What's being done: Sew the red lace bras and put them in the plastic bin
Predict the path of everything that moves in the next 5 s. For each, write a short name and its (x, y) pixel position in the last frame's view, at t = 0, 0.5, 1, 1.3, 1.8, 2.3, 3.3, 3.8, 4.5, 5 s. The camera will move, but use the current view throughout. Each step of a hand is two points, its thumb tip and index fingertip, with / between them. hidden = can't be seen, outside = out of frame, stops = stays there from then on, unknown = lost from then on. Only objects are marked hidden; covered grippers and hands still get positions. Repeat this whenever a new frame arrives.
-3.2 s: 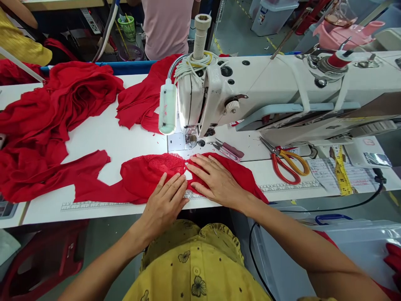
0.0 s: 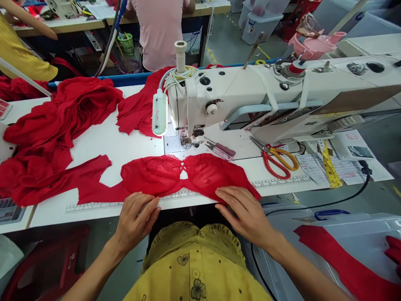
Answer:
red lace bra: (182, 170) (182, 170) (182, 169) (182, 167) (184, 166) (183, 167) (185, 162) stops
left hand: (155, 205)/(159, 201) (156, 205)/(160, 200) (182, 176)/(184, 166) (180, 175)/(183, 167) (178, 158)/(182, 157) (177, 159)/(178, 162) (177, 173)/(186, 164) (178, 174)/(186, 162) (179, 173)/(185, 162) (180, 175)/(183, 160)
right hand: (220, 205)/(214, 194) (218, 204)/(212, 194) (189, 164)/(183, 163) (190, 158)/(185, 154) (191, 159)/(187, 161) (190, 160)/(180, 155) (188, 174)/(185, 161) (188, 173)/(187, 160) (188, 174)/(187, 160) (186, 177)/(187, 161)

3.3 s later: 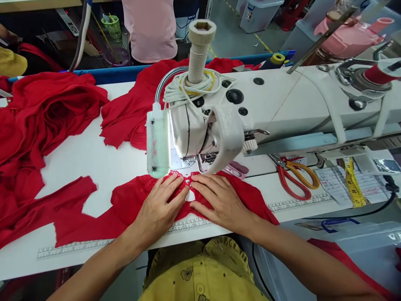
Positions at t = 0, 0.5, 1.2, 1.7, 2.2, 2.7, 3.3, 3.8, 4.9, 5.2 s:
left hand: (179, 200)/(189, 188) (179, 200)/(189, 185) (181, 200)/(188, 186) (183, 202)/(186, 184) (183, 202)/(186, 187) (183, 201)/(188, 186) (180, 201)/(191, 188) (180, 201)/(192, 188) (184, 206)/(188, 187) (184, 205)/(188, 191)
right hand: (193, 202)/(189, 185) (192, 200)/(190, 183) (193, 201)/(190, 183) (191, 206)/(190, 184) (191, 206)/(189, 184) (193, 204)/(189, 184) (192, 204)/(188, 183) (192, 205)/(188, 183) (197, 213)/(188, 186) (197, 213)/(189, 186)

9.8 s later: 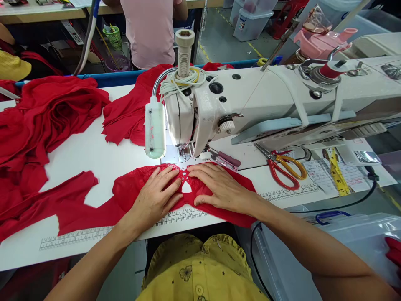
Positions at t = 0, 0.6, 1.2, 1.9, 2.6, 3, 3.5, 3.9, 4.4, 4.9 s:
red lace bra: (185, 178) (185, 179) (160, 190) (144, 208) (152, 202) (156, 200) (87, 184) (136, 141) (138, 143) (136, 140)
left hand: (179, 193)/(182, 182) (178, 192)/(182, 181) (168, 172)/(169, 175) (146, 198)/(141, 191) (159, 181)/(169, 166) (170, 188)/(169, 186) (87, 124)/(77, 126) (168, 167)/(170, 170) (170, 177)/(176, 177) (167, 168)/(174, 171)
right hand: (193, 201)/(187, 178) (199, 183)/(193, 173) (187, 205)/(187, 197) (158, 192)/(161, 197) (170, 189)/(172, 189) (177, 187)/(178, 191) (183, 183)/(182, 184) (195, 178)/(193, 182) (186, 175)/(180, 173) (187, 172)/(179, 167)

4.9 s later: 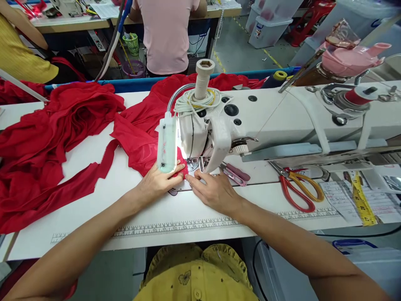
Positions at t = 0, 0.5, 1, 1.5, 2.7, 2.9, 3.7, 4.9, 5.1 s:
red lace bra: (146, 146) (145, 143) (142, 146) (142, 145) (139, 141) (139, 144) (142, 146) (196, 197) (191, 203)
left hand: (174, 176)/(180, 179) (178, 170)/(186, 174) (177, 172)/(187, 172) (180, 172)/(190, 169) (179, 169)/(186, 166) (179, 168)/(185, 167) (168, 164)/(170, 163) (195, 223)/(199, 201) (195, 237)/(197, 211)
right hand: (194, 182)/(186, 176) (197, 177)/(189, 168) (197, 178)/(188, 168) (198, 176)/(189, 168) (203, 174)/(206, 183) (210, 167)/(206, 172) (203, 168)/(203, 175) (207, 211)/(199, 198) (211, 216)/(200, 208)

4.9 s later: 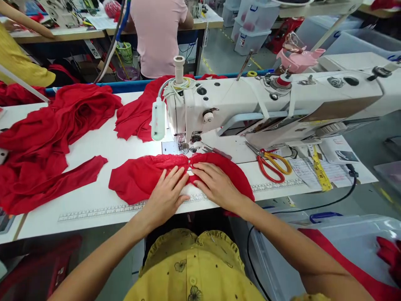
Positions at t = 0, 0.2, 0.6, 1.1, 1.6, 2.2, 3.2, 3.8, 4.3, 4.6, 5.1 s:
red lace bra: (187, 174) (183, 178) (182, 177) (182, 179) (183, 176) (183, 182) (186, 195) (182, 172) (182, 173) (182, 175) (184, 183)
left hand: (187, 195)/(190, 177) (187, 205)/(188, 185) (199, 202)/(193, 180) (196, 197)/(191, 176) (178, 172)/(182, 161) (178, 176)/(180, 180) (174, 197)/(186, 210) (174, 176)/(180, 172) (181, 170)/(182, 162) (185, 166)/(184, 169) (186, 178)/(184, 182)
right hand: (196, 184)/(190, 175) (199, 186)/(190, 181) (184, 167)/(187, 169) (189, 161)/(186, 163) (191, 166)/(189, 163) (190, 178)/(188, 179) (201, 197)/(202, 207) (194, 171)/(187, 169) (189, 161)/(187, 165) (189, 164)/(184, 164) (190, 175)/(183, 175)

